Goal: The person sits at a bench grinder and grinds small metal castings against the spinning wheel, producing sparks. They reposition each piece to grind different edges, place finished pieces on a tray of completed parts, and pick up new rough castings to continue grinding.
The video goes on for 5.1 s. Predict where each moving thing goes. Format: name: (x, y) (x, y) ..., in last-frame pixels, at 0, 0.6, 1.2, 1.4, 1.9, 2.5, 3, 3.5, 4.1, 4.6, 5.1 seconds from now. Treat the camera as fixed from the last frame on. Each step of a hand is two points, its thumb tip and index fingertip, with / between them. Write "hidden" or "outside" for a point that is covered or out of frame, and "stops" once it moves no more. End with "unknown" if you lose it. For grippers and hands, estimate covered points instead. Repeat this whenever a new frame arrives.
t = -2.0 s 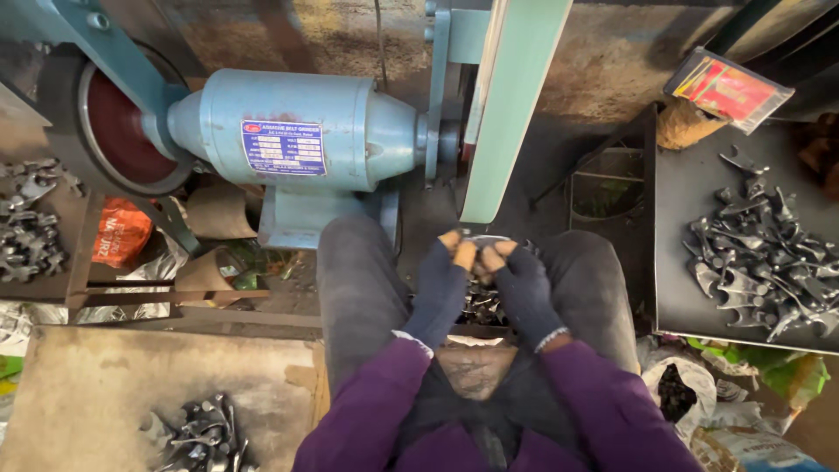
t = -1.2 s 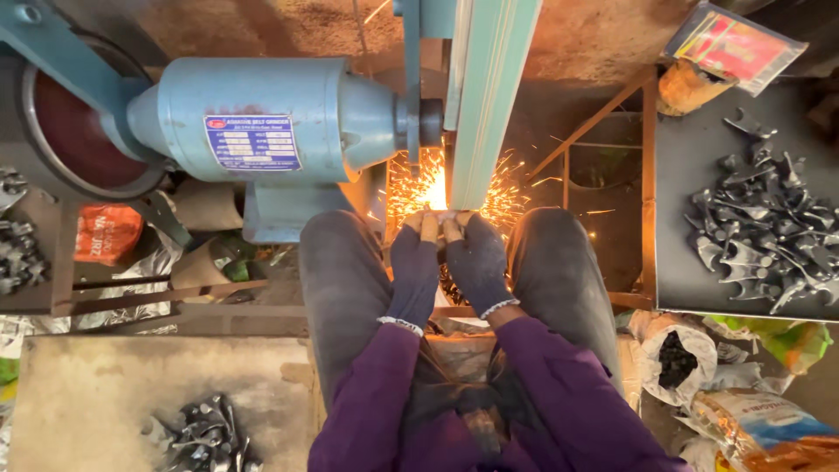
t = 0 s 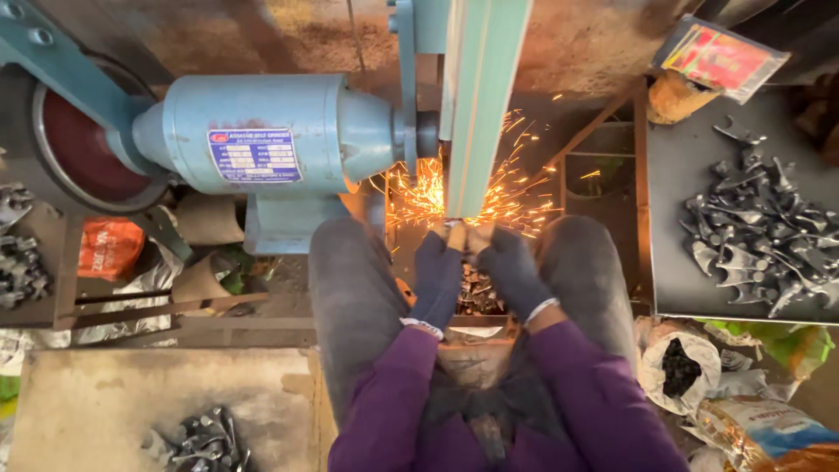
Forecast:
forked metal casting: (459, 224) (466, 223) (462, 234) (470, 223) (437, 221) (471, 236) (459, 226) (462, 259) (456, 229) (466, 234) hidden
left hand: (459, 227)/(464, 228) (453, 228)/(456, 227) (449, 246)/(439, 219) (456, 226)/(459, 224) (422, 225)/(420, 221) (471, 252)/(474, 258) (443, 228)/(455, 228) (455, 249)/(466, 259) (446, 231)/(467, 236) (454, 235)/(453, 234) (494, 269)/(482, 254)
right hand: (470, 239)/(464, 241) (467, 234)/(468, 231) (466, 249)/(462, 243) (470, 233)/(463, 236) (438, 227)/(443, 229) (460, 275)/(462, 229) (455, 241)/(445, 223) (451, 289)/(451, 241) (454, 233)/(449, 231) (471, 238)/(467, 229) (672, 202)/(685, 194)

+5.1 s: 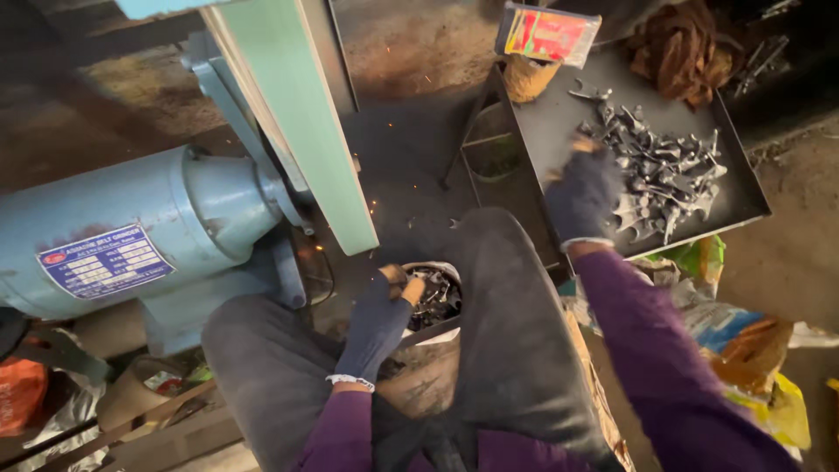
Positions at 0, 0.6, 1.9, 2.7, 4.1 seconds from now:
forked metal casting: (582, 142) (371, 282) (373, 249) (382, 278) (385, 243)
left hand: (417, 285)/(403, 273) (357, 279)/(366, 271) (357, 255)/(354, 245) (366, 266)/(364, 263) (369, 254)/(376, 249)
right hand: (552, 170)/(560, 160) (382, 283)/(387, 273) (380, 259)/(384, 256) (389, 282)/(390, 285) (390, 255)/(387, 252)

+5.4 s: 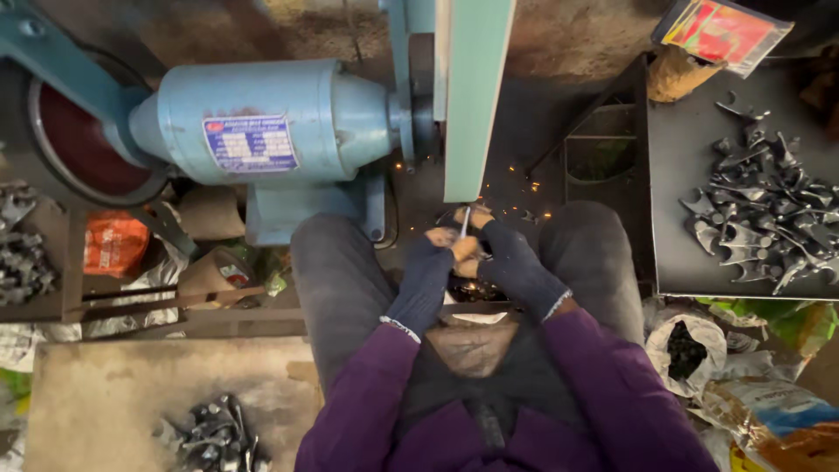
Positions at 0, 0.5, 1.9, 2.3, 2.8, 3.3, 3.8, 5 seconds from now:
forked metal casting: (742, 110) (742, 110) (742, 110) (742, 110) (746, 101) (698, 133) (455, 235) (485, 195)
left hand: (465, 241)/(463, 244) (449, 226)/(457, 217) (460, 221)/(464, 228) (446, 220)/(446, 222) (497, 263)/(481, 242) (490, 267)/(478, 255) (438, 231)/(440, 229) (481, 214)/(477, 208)
right hand: (460, 259)/(460, 219) (456, 223)/(441, 211) (462, 243)/(460, 217) (466, 216)/(463, 211) (719, 107)/(758, 84) (676, 138)/(689, 129) (458, 252)/(467, 232) (494, 198)/(496, 186)

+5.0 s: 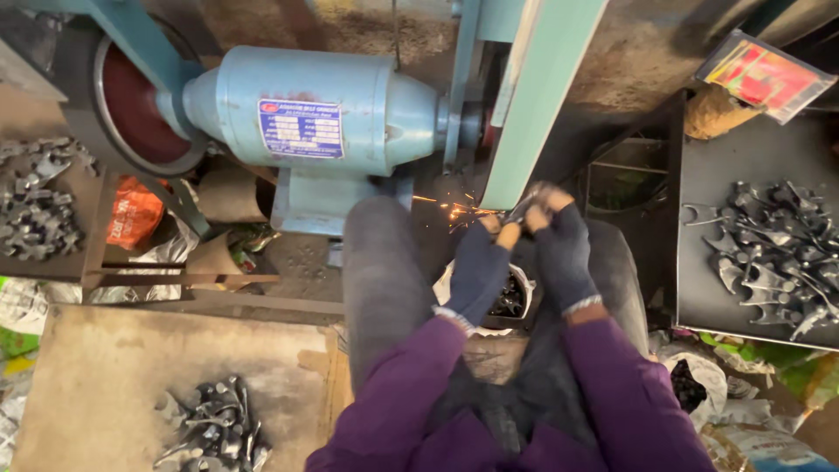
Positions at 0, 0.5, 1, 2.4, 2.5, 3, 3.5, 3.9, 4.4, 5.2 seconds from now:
forked metal casting: (519, 210) (490, 217) (482, 229) (508, 222) (506, 221) (471, 213) (476, 226) (494, 230) (492, 250) (492, 237)
left hand: (510, 228)/(506, 223) (471, 213)/(473, 211) (457, 228)/(468, 230) (493, 225)/(497, 221) (492, 223)/(496, 223) (456, 214)/(455, 215) (457, 227)/(468, 231) (469, 235)/(485, 235) (481, 247)/(488, 252) (483, 229)/(493, 239)
right hand: (526, 214)/(528, 203) (489, 225)/(492, 225) (486, 238)/(490, 228) (523, 224)/(519, 221) (510, 229)/(506, 227) (470, 222)/(474, 223) (480, 233)/(481, 222) (484, 248)/(475, 223) (479, 282)/(491, 231) (487, 250)/(481, 228)

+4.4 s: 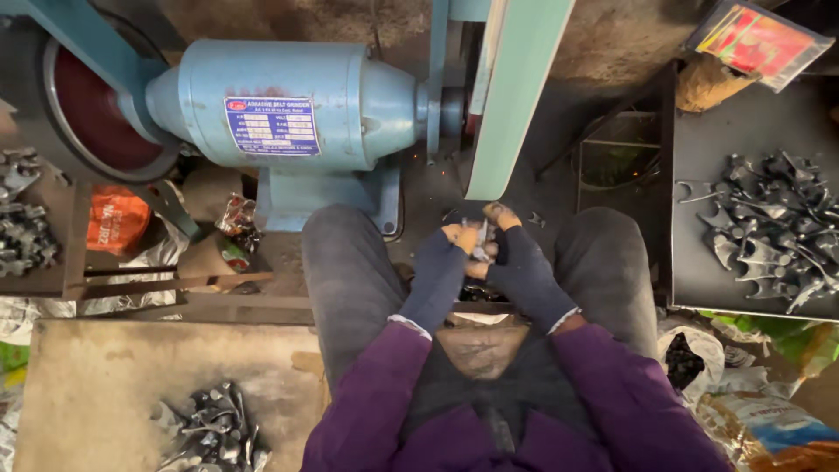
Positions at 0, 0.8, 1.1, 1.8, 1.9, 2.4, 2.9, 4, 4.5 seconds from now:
forked metal casting: (482, 241) (481, 229) (478, 215) hidden hidden hidden hidden hidden hidden
forked metal casting: (695, 194) (695, 194) (695, 194) (688, 163) (557, 207) (500, 215) (501, 206) (477, 236) (484, 214)
left hand: (472, 237)/(479, 241) (473, 217)/(484, 227) (468, 219)/(466, 214) (516, 255)/(510, 252) (499, 234)/(503, 245) (487, 215)/(495, 215) (489, 216)/(484, 212) (462, 219)/(460, 214) (483, 216)/(484, 213)
right hand: (471, 273)/(481, 220) (478, 240)/(470, 218) (482, 218)/(479, 211) (660, 166)/(670, 155) (570, 203)/(584, 196) (496, 221)/(494, 220) (508, 211)/(508, 203) (486, 244)/(485, 243) (493, 232)/(481, 235)

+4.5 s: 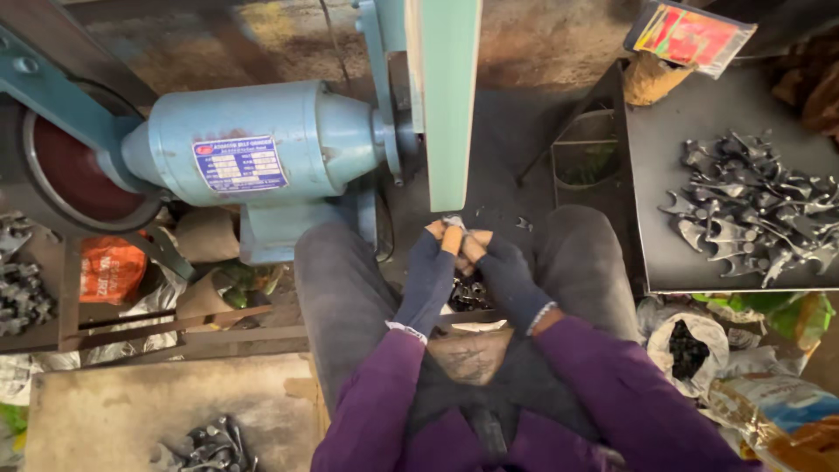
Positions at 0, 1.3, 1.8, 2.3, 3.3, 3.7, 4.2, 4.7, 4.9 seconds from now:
forked metal casting: (454, 224) (432, 217) (435, 227) (451, 228) (450, 222) (453, 228) (454, 239) hidden hidden
forked metal casting: (679, 206) (679, 206) (679, 206) (679, 206) (679, 206) (679, 206) (679, 206) (667, 149) (537, 190)
left hand: (454, 226)/(457, 223) (423, 220)/(425, 221) (421, 231)/(430, 234) (433, 231)/(450, 233) (433, 230)/(457, 229) (448, 234)/(452, 233) (459, 265)/(446, 239) (489, 272)/(477, 261) (475, 243)/(478, 235)
right hand: (467, 240)/(456, 244) (439, 227)/(441, 224) (440, 231)/(439, 227) (451, 242)/(437, 224) (446, 233)/(439, 227) (466, 239)/(463, 228) (540, 220)/(550, 203) (668, 142)/(685, 123) (550, 189)/(567, 176)

